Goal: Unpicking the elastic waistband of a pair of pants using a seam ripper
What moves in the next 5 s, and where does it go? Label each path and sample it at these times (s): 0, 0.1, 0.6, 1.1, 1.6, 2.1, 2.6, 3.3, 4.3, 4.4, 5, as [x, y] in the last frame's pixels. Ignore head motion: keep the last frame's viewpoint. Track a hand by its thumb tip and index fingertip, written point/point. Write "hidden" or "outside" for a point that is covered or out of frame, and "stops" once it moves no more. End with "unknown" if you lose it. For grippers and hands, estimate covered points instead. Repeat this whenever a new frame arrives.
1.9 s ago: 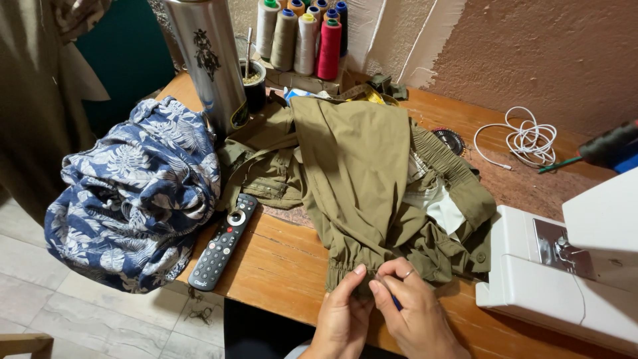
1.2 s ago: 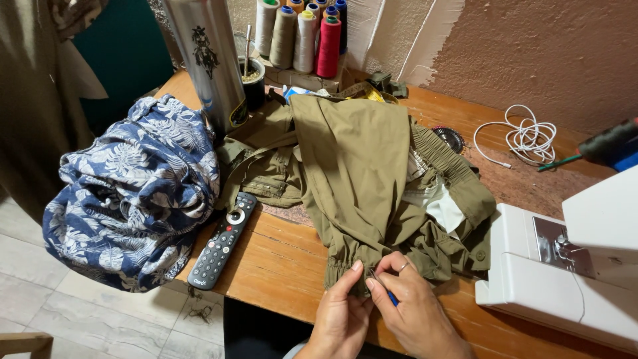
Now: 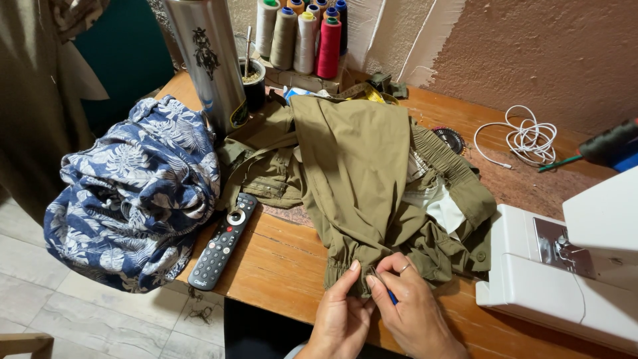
blue-handled seam ripper snips: [389, 292] [389, 292] [406, 295] [422, 298] [413, 282] [411, 283] [419, 282] [421, 294] [392, 293] stops
left hand: [358, 264]/[369, 259] [358, 263]/[368, 259] [357, 264]/[364, 255] [377, 278]/[376, 266] [358, 264]/[362, 252] [370, 274]/[378, 261] [357, 267]/[372, 257] [360, 269]/[367, 260] [353, 264]/[367, 255] [352, 263]/[366, 256] [350, 258]/[359, 254]
right hand: [371, 276]/[380, 293] [373, 277]/[380, 293] [381, 271]/[379, 291] [428, 263]/[410, 287] [393, 273]/[388, 263] [385, 277]/[384, 266] [394, 277]/[392, 267] [417, 268]/[405, 274] [380, 286]/[381, 294] [378, 287]/[380, 296] [377, 285]/[376, 285]

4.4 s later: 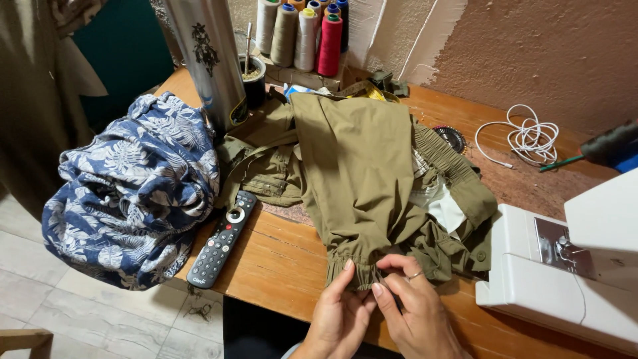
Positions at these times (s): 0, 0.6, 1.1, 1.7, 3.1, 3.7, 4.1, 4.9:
right hand: [379, 286]/[381, 296] [378, 284]/[376, 284] [376, 284]/[379, 297] [372, 277]/[379, 294] [373, 274]/[374, 279] [373, 277]/[377, 289] [373, 275]/[377, 287] [374, 275]/[376, 282]

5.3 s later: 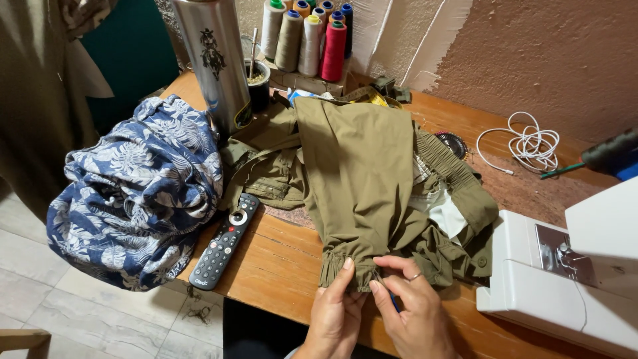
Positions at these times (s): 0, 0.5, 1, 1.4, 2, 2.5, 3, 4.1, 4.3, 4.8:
blue-handled seam ripper snips: [392, 296] [391, 297] [391, 297] [396, 297] [395, 295] [396, 295] [397, 295] [393, 310] [393, 310] [388, 299]
left hand: [351, 262]/[359, 254] [355, 265]/[360, 256] [355, 265]/[361, 255] [351, 262]/[358, 255] [350, 262]/[357, 254] [352, 263]/[359, 252] [351, 263]/[359, 253] [356, 264]/[360, 260] [365, 266]/[364, 263] [355, 260]/[357, 259]

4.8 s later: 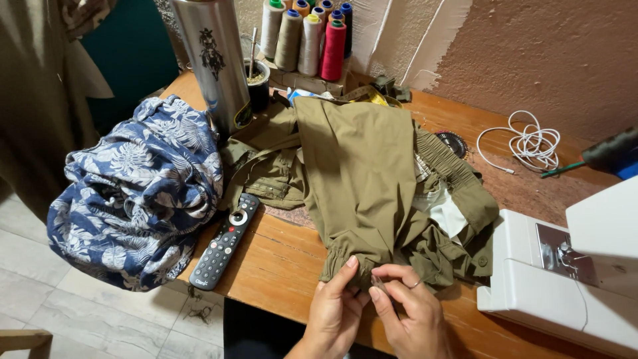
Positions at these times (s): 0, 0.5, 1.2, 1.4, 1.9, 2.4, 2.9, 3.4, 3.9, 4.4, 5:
right hand: [377, 289]/[372, 289] [377, 287]/[378, 293] [375, 283]/[382, 299] [374, 282]/[381, 297] [375, 283]/[382, 298] [378, 283]/[384, 297] [377, 283]/[387, 299] [380, 283]/[390, 299] [379, 283]/[383, 292] [377, 282]/[381, 285] [377, 284]/[388, 300]

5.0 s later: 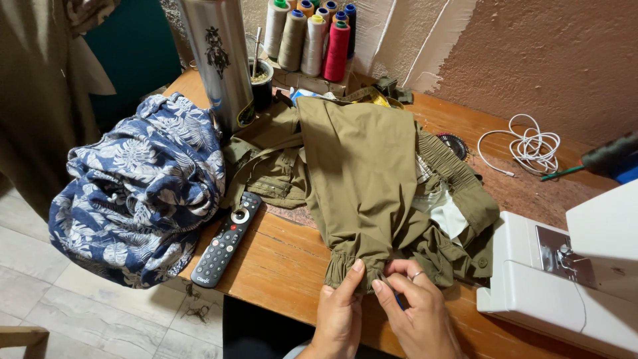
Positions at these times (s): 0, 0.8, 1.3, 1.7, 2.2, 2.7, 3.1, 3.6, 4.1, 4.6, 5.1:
right hand: [379, 283]/[388, 299] [380, 283]/[373, 284] [375, 283]/[374, 282] [372, 284]/[373, 288] [374, 283]/[378, 294] [373, 285]/[374, 293] [376, 281]/[381, 294] [377, 281]/[381, 292] [375, 278]/[376, 283] [373, 281]/[381, 289] [373, 282]/[380, 287]

